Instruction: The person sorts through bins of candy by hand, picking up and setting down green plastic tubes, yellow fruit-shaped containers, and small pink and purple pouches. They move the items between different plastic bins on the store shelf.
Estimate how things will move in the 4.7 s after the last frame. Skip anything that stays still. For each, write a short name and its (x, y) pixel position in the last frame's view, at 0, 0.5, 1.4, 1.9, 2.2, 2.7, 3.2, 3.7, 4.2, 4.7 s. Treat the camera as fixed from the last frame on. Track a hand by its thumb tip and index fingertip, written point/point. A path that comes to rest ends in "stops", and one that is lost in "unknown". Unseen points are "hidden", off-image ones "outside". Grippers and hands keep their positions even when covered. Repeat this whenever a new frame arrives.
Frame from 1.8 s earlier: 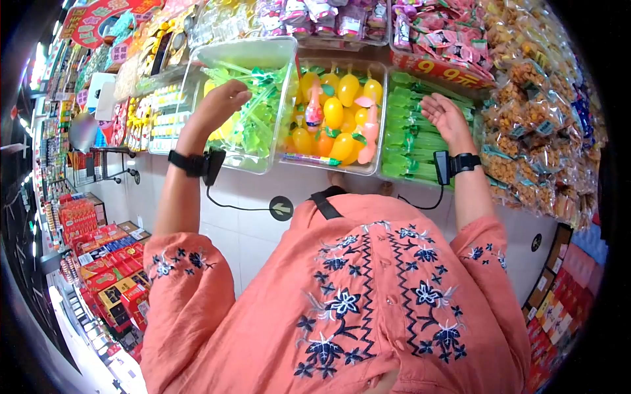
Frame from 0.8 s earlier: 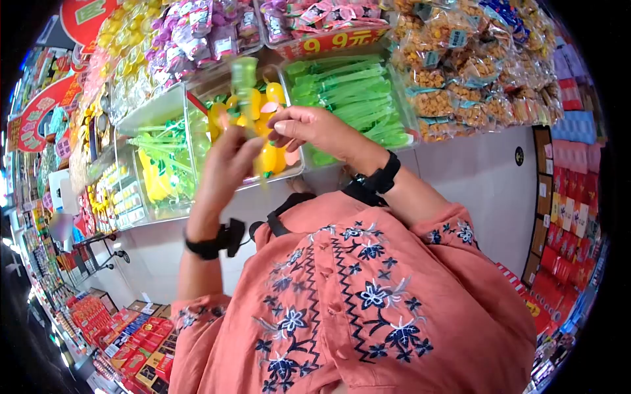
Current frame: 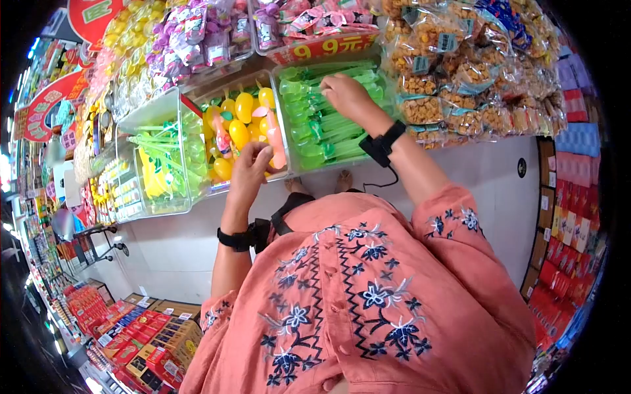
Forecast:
green jelly tube with leaf tag: (328, 89) (324, 75) hidden hidden hidden hidden hidden hidden hidden hidden
green jelly tube with leaf tag: hidden hidden hidden hidden (156, 133) (143, 135) (143, 129) (297, 96) (323, 109) (321, 100)
left hand: (270, 148)/(269, 151) (249, 167)/(250, 168) (135, 134)/(142, 134) (158, 121)/(161, 122) (159, 123)/(163, 124) (148, 122)/(152, 123) (138, 127)/(141, 120) (270, 101)/(266, 85) (296, 116)/(291, 109) (292, 101)/(287, 92)
right hand: (325, 89)/(324, 87) (322, 79)/(317, 79) (286, 85)/(285, 78) (268, 109)/(267, 103) (254, 113)/(252, 108) (232, 121)/(230, 118) (190, 139)/(191, 128) (286, 106)/(282, 116) (319, 102)/(312, 106) (333, 98)/(327, 98)

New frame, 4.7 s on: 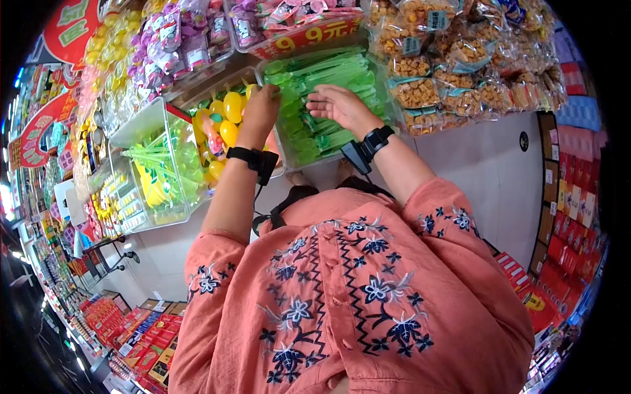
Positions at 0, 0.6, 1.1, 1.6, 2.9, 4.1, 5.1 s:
green jelly tube with leaf tag: hidden hidden hidden (127, 168) (111, 158) (319, 86) (301, 87)
left hand: (279, 95)/(274, 87) (273, 95)/(272, 87) (226, 95)/(221, 87) (122, 168)/(125, 166) (111, 160)/(109, 152) (283, 113)/(287, 111) (256, 122)/(266, 116)
right hand: (322, 89)/(316, 89) (316, 86)/(312, 83) (314, 78)/(307, 81) (230, 104)/(228, 110) (204, 161)/(206, 160) (319, 86)/(312, 92) (304, 79)/(300, 88)

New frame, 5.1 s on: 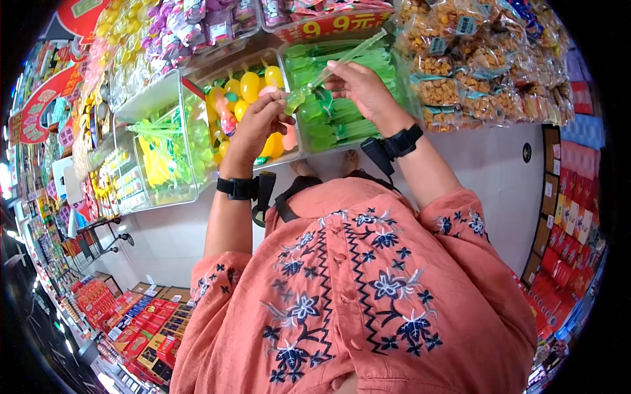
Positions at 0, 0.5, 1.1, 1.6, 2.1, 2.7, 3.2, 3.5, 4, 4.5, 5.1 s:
green jelly tube with leaf tag: (330, 71) (322, 72) (315, 74) (301, 97) (308, 100) (338, 83) (340, 80) (336, 80) hidden hidden hidden
left hand: (280, 101)/(290, 97) (273, 96)/(288, 102) (261, 96)/(277, 97) (243, 102)/(258, 100) (248, 98)/(264, 97) (268, 90)/(280, 91) (264, 98)/(277, 98) (260, 92)/(273, 91) (226, 76)/(236, 71) (116, 83)/(136, 75) (161, 116)/(165, 113)
right hand: (335, 63)/(328, 72) (326, 65)/(318, 72) (320, 67)/(313, 80) (304, 87)/(303, 78) (314, 104)/(314, 98) (341, 82)/(340, 77) (340, 81)/(339, 77) (337, 81)/(337, 73) (311, 94)/(312, 93) (299, 82)/(295, 86) (209, 106)/(208, 107)

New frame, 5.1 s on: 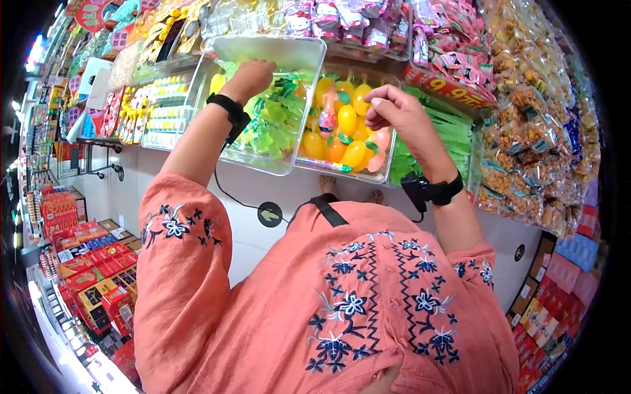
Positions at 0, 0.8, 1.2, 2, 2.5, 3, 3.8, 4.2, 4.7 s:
green jelly tube with leaf tag: (258, 75) (262, 54) (351, 74) (472, 168) (461, 165) (439, 145) (434, 140) (435, 143) hidden
left hand: (267, 71)/(270, 71) (257, 67)/(257, 61) (339, 88)/(338, 84) (453, 178)/(447, 177) (446, 144)/(442, 141) (414, 134)/(408, 129) (412, 147)/(408, 138) (408, 151)/(409, 143) (412, 121)/(403, 106)
right hand: (376, 101)/(368, 100) (310, 56)/(302, 55) (400, 66)/(385, 63) (502, 179)/(495, 170) (463, 162)/(459, 158) (444, 150)/(441, 148) (434, 145)/(432, 143) (438, 148)/(435, 144) (454, 127)/(448, 121)

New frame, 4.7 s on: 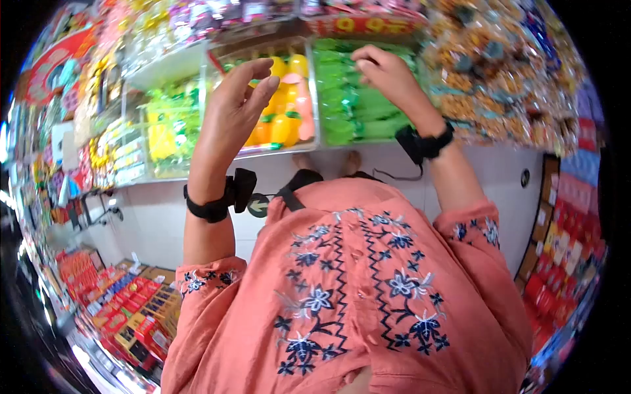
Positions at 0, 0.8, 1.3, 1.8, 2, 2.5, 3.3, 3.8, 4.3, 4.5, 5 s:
green jelly tube with leaf tag: hidden (170, 95) (144, 101) (213, 76) (307, 70) (393, 79) (371, 104) (373, 103) (374, 102) (372, 101) hidden
left hand: (272, 82)/(268, 69) (173, 100)/(177, 100) (144, 108)/(144, 108) (197, 92)/(215, 88) (301, 73)/(312, 72) (306, 64)/(311, 63) (319, 111)/(320, 109) (341, 122)/(335, 117) (340, 124)/(333, 118) (326, 112)/(324, 107) (132, 86)/(138, 79)
right hand: (361, 63)/(355, 58) (290, 84)/(279, 81) (278, 85)/(274, 87) (255, 86)/(246, 89) (315, 65)/(306, 71) (383, 81)/(386, 75) (372, 111)/(369, 106) (369, 110)/(370, 105) (370, 110)/(369, 105) (378, 100)/(376, 95) (343, 76)/(336, 72)

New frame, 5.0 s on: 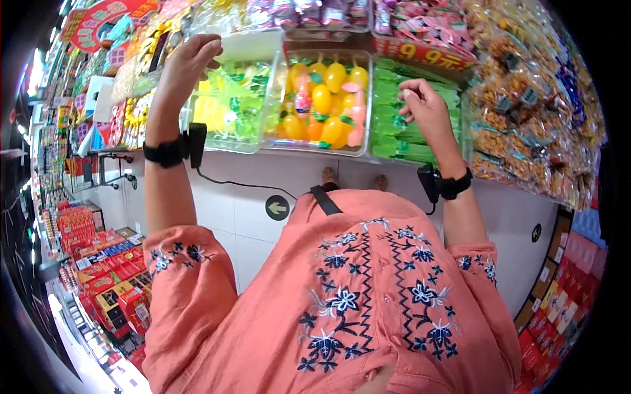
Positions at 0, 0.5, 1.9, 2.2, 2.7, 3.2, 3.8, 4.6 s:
green jelly tube with leaf tag: hidden (232, 96) (396, 90) (412, 132) (413, 146) (420, 148) (414, 148) hidden
left hand: (217, 42)/(221, 39) (237, 99)/(239, 94) (359, 80)/(361, 77) (372, 123)/(371, 125) (379, 138)/(376, 136) (380, 145)/(376, 142) (365, 112)/(362, 104) (234, 87)/(236, 82)
right hand: (407, 92)/(401, 87) (371, 97)/(366, 96) (409, 108)/(409, 101) (424, 139)/(424, 135) (420, 155)/(421, 150) (426, 155)/(428, 153) (424, 121)/(421, 119) (314, 90)/(309, 93)

